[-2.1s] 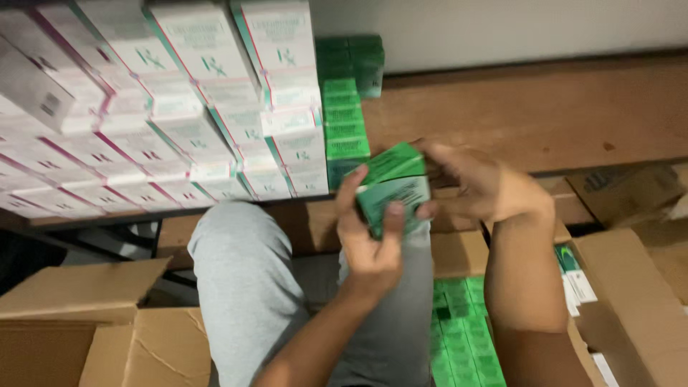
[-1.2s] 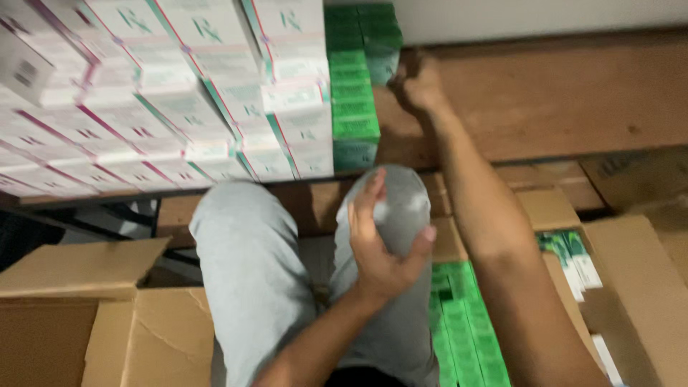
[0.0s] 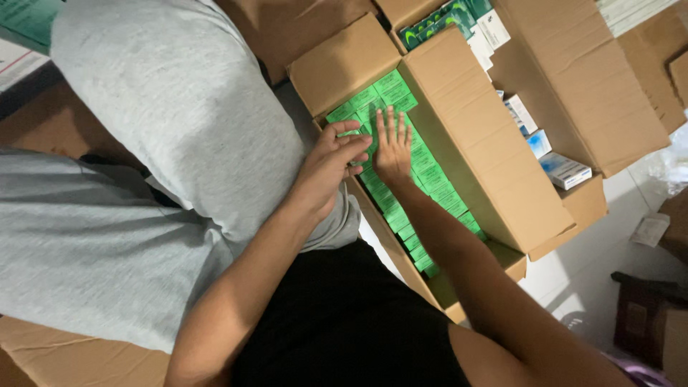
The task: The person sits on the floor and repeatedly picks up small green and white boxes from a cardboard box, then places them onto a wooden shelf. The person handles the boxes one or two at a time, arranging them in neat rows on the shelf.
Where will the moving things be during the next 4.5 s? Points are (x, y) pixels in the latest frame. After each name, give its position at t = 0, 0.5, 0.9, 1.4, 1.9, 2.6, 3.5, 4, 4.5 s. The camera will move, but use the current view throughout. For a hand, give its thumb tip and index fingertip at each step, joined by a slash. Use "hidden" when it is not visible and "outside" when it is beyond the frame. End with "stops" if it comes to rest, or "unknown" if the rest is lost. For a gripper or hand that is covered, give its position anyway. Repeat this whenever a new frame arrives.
green Ceftriaxone box: hidden hidden (389, 120) (422, 176) (405, 156) (417, 121) (401, 197) (382, 90) outside
green Ceftriaxone box: hidden hidden hidden (381, 154) (338, 158) (294, 256) (184, 343) hidden hidden
left hand: (367, 140)/(361, 127) (366, 138)/(358, 122) (369, 136)/(359, 115) (372, 139)/(388, 119) (318, 118)/(370, 99) (397, 190)/(336, 104) (291, 196)/(253, 110) (247, 192)/(10, 151) (38, 146)/outside
right hand: (378, 142)/(382, 110) (375, 133)/(374, 120) (385, 138)/(383, 111) (448, 181)/(439, 118) (432, 164)/(440, 85) (412, 156)/(415, 110) (420, 206)/(461, 129) (380, 90)/outside outside

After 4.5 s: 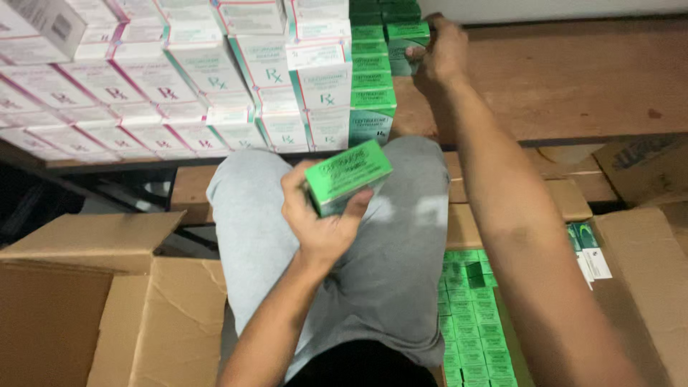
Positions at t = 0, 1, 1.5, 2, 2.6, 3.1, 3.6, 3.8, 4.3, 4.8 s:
green Ceftriaxone box: (407, 46) (401, 25) hidden hidden hidden hidden hidden hidden hidden hidden
green Ceftriaxone box: (347, 178) (439, 51) (391, 60) stops
pair of green Ceftriaxone boxes: hidden hidden hidden hidden (484, 249) (479, 258) (514, 278) (524, 262) (513, 254) (518, 261)
left hand: (369, 187)/(317, 160) (428, 128)/(413, 86) (457, 165)/(462, 131) (472, 252)/(466, 244) (466, 254)/(458, 242) (479, 262)/(469, 250) (511, 282)/(496, 249) (508, 298)/(505, 237) (511, 283)/(496, 236) (482, 249)/(492, 235)
right hand: (409, 50)/(423, 25) (446, 58)/(458, 25) (446, 79)/(466, 62) (473, 301)/(494, 279) (472, 262)/(484, 252) (473, 264)/(498, 250) (502, 284)/(547, 268) (521, 279)/(569, 244) (527, 286)/(551, 241) (530, 287)/(543, 244)

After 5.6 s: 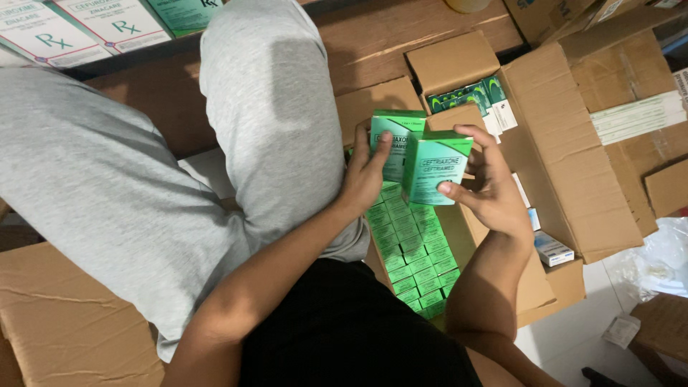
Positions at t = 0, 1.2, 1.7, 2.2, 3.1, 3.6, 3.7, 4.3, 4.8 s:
pair of green Ceftriaxone boxes: (421, 159) (412, 154) (397, 159) (169, 121) outside outside stops
left hand: (386, 134)/(382, 121) (420, 162)/(387, 128) (411, 207)/(370, 112) (319, 161)/(227, 60) outside (118, 26)/outside (102, 34)/outside outside outside
right hand: (438, 190)/(459, 129) outside outside outside outside outside outside outside outside

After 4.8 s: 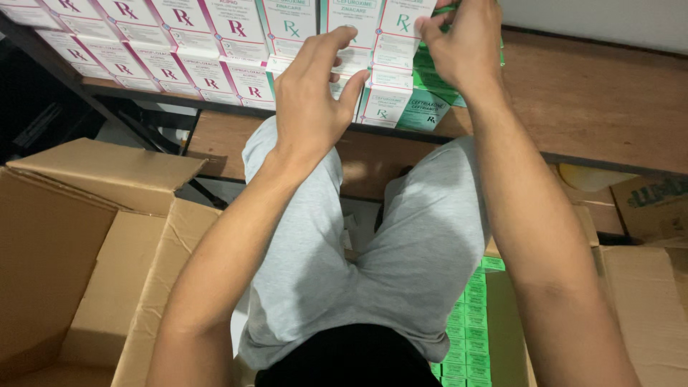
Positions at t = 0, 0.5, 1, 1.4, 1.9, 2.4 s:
white and teal Rx box: (403, 22) (412, 45) (412, 45) (412, 45) hidden hidden
left hand: (364, 74)/(350, 30) (353, 68)/(337, 32) (366, 63)/(367, 35) (416, 72)/(411, 47) (342, 98)/(333, 76) unknown
right hand: (423, 26)/(436, 5) (424, 30)/outside (465, 83)/(509, 58) (454, 88)/(493, 57) (457, 138)/(485, 108) unknown

